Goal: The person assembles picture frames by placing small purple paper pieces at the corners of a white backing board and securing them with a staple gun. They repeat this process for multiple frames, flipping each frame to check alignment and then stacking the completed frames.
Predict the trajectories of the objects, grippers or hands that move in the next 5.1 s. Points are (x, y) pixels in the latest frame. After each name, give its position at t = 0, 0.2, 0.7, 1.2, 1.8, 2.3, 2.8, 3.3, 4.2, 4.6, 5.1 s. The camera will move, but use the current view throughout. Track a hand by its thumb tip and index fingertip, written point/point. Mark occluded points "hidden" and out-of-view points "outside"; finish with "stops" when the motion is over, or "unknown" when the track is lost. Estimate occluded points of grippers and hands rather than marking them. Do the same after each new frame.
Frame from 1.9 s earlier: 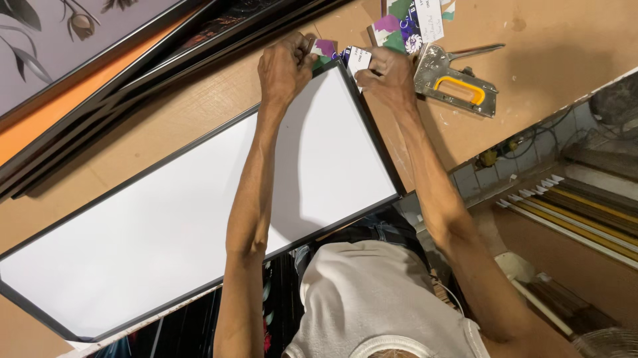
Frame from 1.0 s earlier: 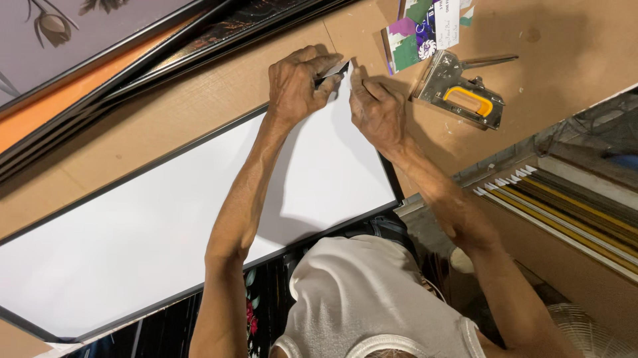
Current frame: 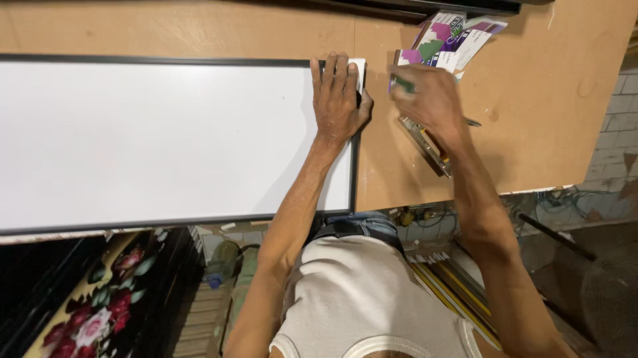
staple gun with yellow trim: (427, 144) (429, 131) (425, 145) (418, 84) (405, 83) (416, 89) (467, 167) stops
purple, green and white paper piece: (357, 70) (359, 69) (359, 81) (357, 80) (353, 78) (359, 83) (361, 92) (361, 92) (361, 92) hidden hidden
purple, green and white paper piece: (411, 60) (411, 60) (411, 60) (411, 60) (411, 60) (411, 60) (411, 60) (411, 60) (411, 60) (411, 60) (402, 73)
black picture frame with white backing: (159, 144) (159, 144) (159, 144) (159, 144) (159, 144) (159, 144) (159, 144) (206, 193) (170, 191) (334, 248) (334, 248)
left hand: (364, 92)/(353, 65) (359, 88)/(351, 65) (362, 106)/(357, 86) (367, 102)/(364, 87) (371, 100)/(367, 87) (369, 100)/(362, 78) (305, 156)/(297, 149) (322, 216)/(320, 207) (306, 203)/(303, 198) (321, 203)/(315, 193) (313, 196)/(306, 191)
right hand: (405, 89)/(395, 75) (447, 133)/(456, 111) (433, 170)/(442, 144) (449, 102)/(440, 70) (434, 100)/(426, 73) (439, 109)/(444, 82) (458, 104)/(473, 65) (415, 94)/(416, 55) (422, 88)/(417, 59) (421, 97)/(423, 82) (387, 90)/(390, 64)

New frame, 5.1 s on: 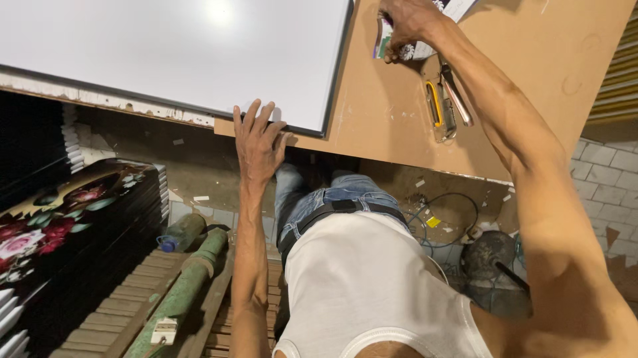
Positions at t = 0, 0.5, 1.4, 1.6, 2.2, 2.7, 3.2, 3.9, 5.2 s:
purple, green and white paper piece: (401, 43) (376, 82) (332, 153) (326, 151) (324, 150) (322, 149) (320, 149) (326, 149) (329, 148)
left hand: (288, 136)/(282, 126) (293, 131)/(287, 122) (315, 173)/(316, 164) (308, 165)/(307, 156) (306, 158)/(307, 149) (305, 159)/(305, 150) (305, 158)/(305, 149) (311, 153)/(311, 145) (318, 157)/(330, 150)

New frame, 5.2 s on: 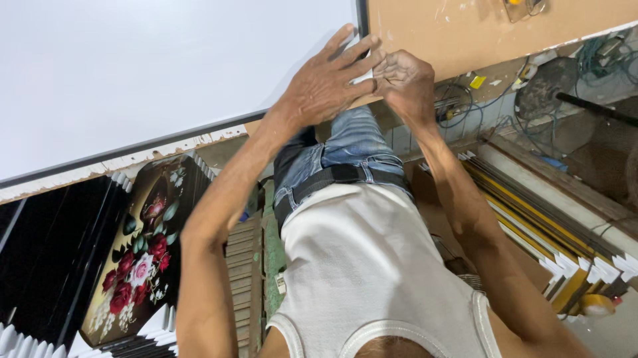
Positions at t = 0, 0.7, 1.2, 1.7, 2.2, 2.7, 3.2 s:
staple gun with yellow trim: (524, 9) outside (403, 97) (393, 98) (430, 76) (396, 103) (391, 100)
left hand: (359, 95)/(371, 83) (352, 104)/(361, 96) (365, 98)/(372, 92) (377, 98)/(379, 94) (365, 94)/(368, 83) (353, 91)/(365, 79) (363, 92)/(370, 81)
right hand: (374, 80)/(378, 70) (504, 16)/(525, 7) (435, 130)/(421, 95) (419, 132)/(417, 102) (442, 104)/(453, 90) (423, 122)/(423, 101) (418, 123)/(419, 99)

